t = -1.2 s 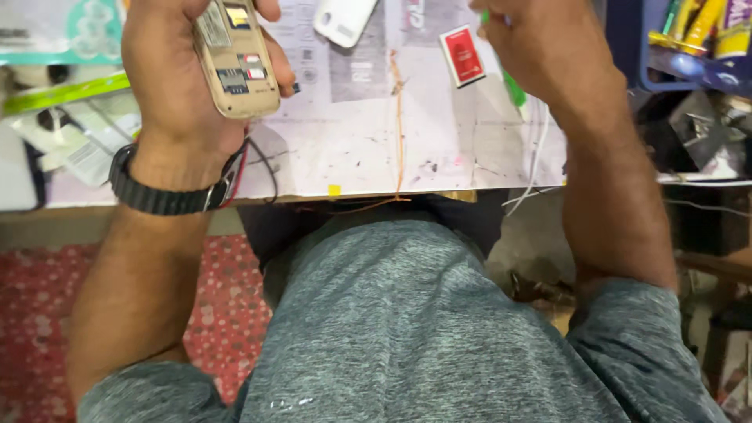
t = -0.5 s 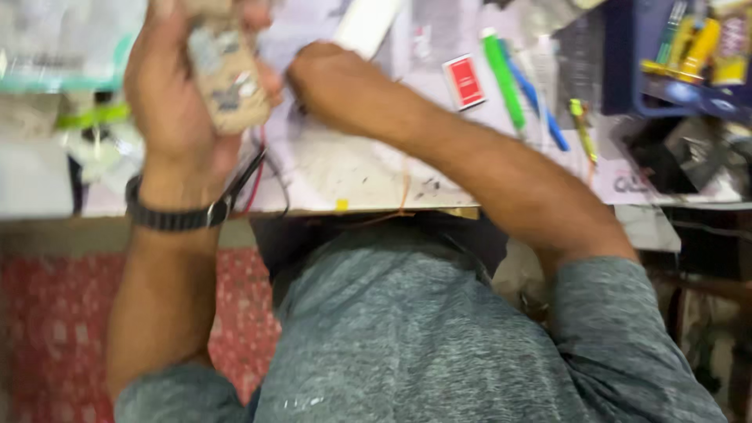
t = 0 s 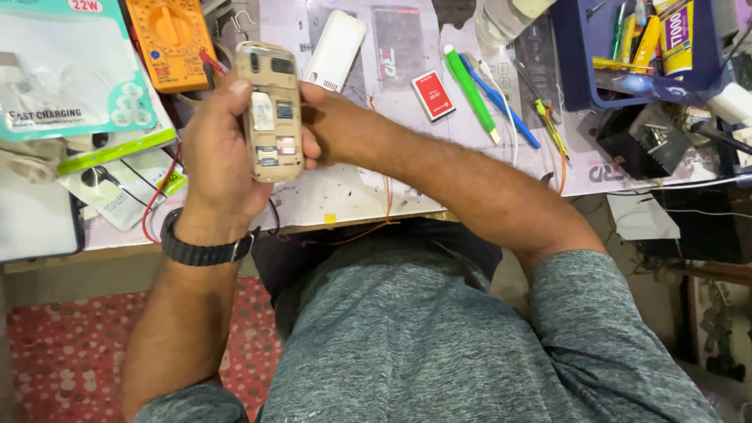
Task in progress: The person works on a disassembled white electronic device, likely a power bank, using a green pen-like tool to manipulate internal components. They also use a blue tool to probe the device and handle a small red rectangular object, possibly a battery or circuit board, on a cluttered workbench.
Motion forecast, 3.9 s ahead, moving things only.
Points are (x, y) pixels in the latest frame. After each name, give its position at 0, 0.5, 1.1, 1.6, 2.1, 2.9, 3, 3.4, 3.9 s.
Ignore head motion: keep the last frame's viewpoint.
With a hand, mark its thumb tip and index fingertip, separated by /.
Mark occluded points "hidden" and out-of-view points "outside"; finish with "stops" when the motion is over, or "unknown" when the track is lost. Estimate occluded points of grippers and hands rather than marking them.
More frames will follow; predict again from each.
beige opened mobile phone body: (270, 112) (292, 134) (303, 128) (296, 108) (347, 129) (350, 120) (351, 120) (346, 113) (345, 119)
left hand: (235, 81)/(281, 69) (255, 98)/(311, 97) (265, 102)/(322, 106) (281, 110)/(307, 86) (319, 143)/(335, 118) (336, 153)/(355, 137) (336, 155)/(357, 137) (330, 137)/(348, 128) (338, 141)/(356, 119)
right hand: (296, 152)/(269, 125) (347, 97)/(340, 97) (334, 101)/(330, 73) (344, 127)/(348, 87) (381, 97)/(374, 85) (381, 97)/(388, 71) (379, 95)/(387, 70) (384, 158)/(394, 144) outside

